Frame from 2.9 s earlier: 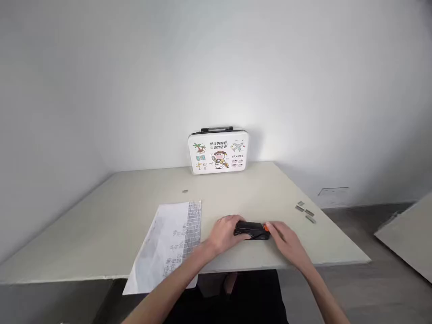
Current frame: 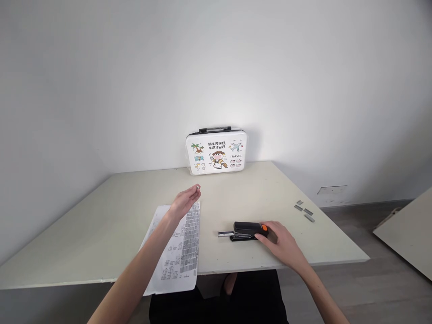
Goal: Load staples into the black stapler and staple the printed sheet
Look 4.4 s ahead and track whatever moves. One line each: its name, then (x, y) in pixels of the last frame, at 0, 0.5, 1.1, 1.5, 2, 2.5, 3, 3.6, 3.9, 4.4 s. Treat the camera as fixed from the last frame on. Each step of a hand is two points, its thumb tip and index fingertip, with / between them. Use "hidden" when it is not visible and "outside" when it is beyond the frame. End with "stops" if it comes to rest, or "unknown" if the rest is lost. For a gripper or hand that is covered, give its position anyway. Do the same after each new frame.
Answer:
single strip of staples: (198, 187) (215, 204) (229, 226) (229, 231) (226, 233) (225, 235) hidden hidden hidden hidden
left hand: (196, 188)/(199, 186) (213, 202)/(216, 200) (227, 222)/(229, 217) (214, 223)/(215, 222) (214, 228)/(216, 228) (215, 230)/(218, 231) (222, 241)/(222, 238) (235, 235)/(232, 226) (237, 237)/(233, 223) (221, 239)/(221, 226)
right hand: (258, 234)/(259, 229) (259, 235)/(259, 227) (231, 229)/(225, 225) (230, 232)/(228, 231) (229, 233)/(227, 235) (229, 234)/(227, 235) (256, 213)/(248, 217) (256, 214)/(246, 220) stops

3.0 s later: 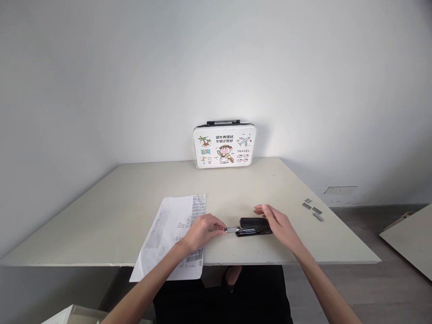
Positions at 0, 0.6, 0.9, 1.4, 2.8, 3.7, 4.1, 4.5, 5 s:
printed paper sheet: (173, 234) (173, 234) (173, 234) (173, 234) (207, 218) (210, 214) stops
left hand: (228, 233)/(227, 230) (241, 228)/(237, 219) (243, 230)/(238, 216) (228, 231)/(227, 218) (224, 248)/(227, 227) (238, 239)/(237, 220) (242, 239)/(242, 221) (245, 239)/(243, 216) (245, 238)/(243, 215)
right hand: (264, 207)/(255, 211) (264, 208)/(253, 214) (263, 208)/(252, 216) (263, 208)/(253, 216) (259, 212)/(254, 222) (262, 213)/(256, 223) (251, 204)/(246, 213) (236, 206)/(234, 212) (235, 208)/(234, 214)

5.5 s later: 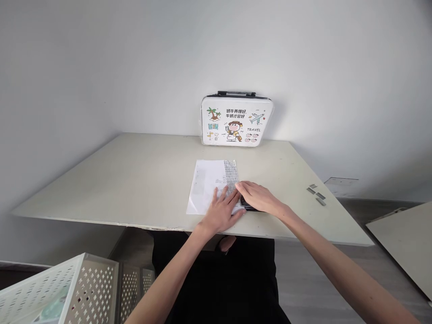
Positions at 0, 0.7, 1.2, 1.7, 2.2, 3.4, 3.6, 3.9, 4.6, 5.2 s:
black stapler with orange button: (250, 204) (250, 206) (248, 206) (263, 204) (277, 208) (228, 195) (223, 196) stops
printed paper sheet: (215, 186) (215, 186) (214, 187) (211, 188) (219, 189) (278, 185) stops
right hand: (238, 185)/(235, 190) (238, 190)/(235, 186) (239, 188)/(234, 184) (270, 196)/(272, 210) (275, 209)/(279, 211) (226, 198)/(227, 196) (222, 199)/(222, 194) (244, 195)/(235, 193) (244, 194)/(235, 195) (229, 204)/(230, 196)

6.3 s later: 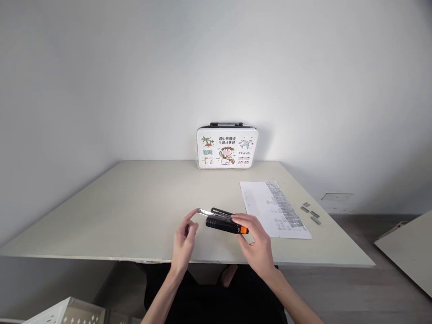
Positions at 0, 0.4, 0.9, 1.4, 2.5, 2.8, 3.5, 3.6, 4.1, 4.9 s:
black stapler with orange button: (226, 222) (218, 211) (196, 186) stops
left hand: (198, 224)/(196, 211) (201, 221)/(200, 210) (185, 216)/(184, 212) (177, 215)/(186, 208) (183, 215)/(187, 210) (182, 216)/(187, 211) stops
right hand: (242, 231)/(232, 222) (224, 216)/(223, 208) (201, 189)/(201, 183) (183, 226)/(187, 221) (290, 218)/(288, 215) (257, 226)/(254, 230) (255, 230)/(252, 235) (254, 230)/(252, 235) (254, 230)/(251, 235) (262, 230)/(264, 217)

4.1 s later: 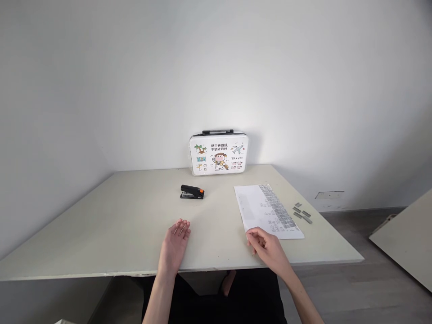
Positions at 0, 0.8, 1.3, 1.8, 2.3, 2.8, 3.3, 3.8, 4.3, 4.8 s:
black stapler with orange button: (192, 192) (192, 192) (192, 192) (181, 190) stops
printed paper sheet: (265, 211) (264, 210) (261, 211) (242, 221) (191, 234) (169, 238) (170, 238) (176, 240) stops
bunch of spare staple strips: (302, 213) (302, 213) (302, 213) (302, 213) (302, 213) (300, 210) (245, 200) (202, 193) (194, 194) (195, 194)
left hand: (178, 226)/(180, 221) (178, 226)/(181, 222) (220, 209)/(217, 201) (205, 198)/(203, 194) (187, 213)/(184, 203) (163, 214)/(159, 204) (161, 220)/(156, 207) (166, 222)/(161, 208) stops
right hand: (249, 234)/(247, 240) (258, 234)/(260, 221) (257, 235)/(257, 222) (239, 247)/(236, 232) (217, 268)/(211, 247) (289, 216)/(308, 206) (259, 198)/(262, 193) (201, 190)/(202, 187) (198, 187)/(198, 184) (202, 195)/(202, 192)

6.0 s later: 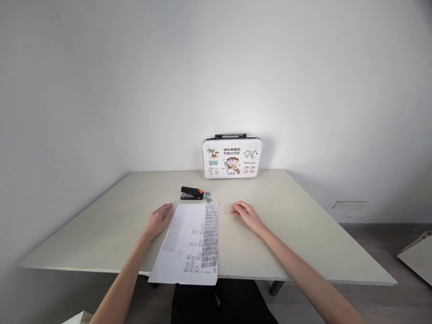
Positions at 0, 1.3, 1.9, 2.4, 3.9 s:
black stapler with orange button: (192, 193) (192, 193) (192, 193) (194, 191) (263, 236)
left hand: (172, 211)/(173, 206) (168, 209)/(171, 207) (179, 194)/(178, 188) (198, 191)/(195, 190) (264, 242)/(262, 230)
right hand: (235, 204)/(232, 209) (244, 207)/(240, 212) (266, 235)/(261, 238) (266, 233)/(260, 237) (279, 225)/(270, 226)

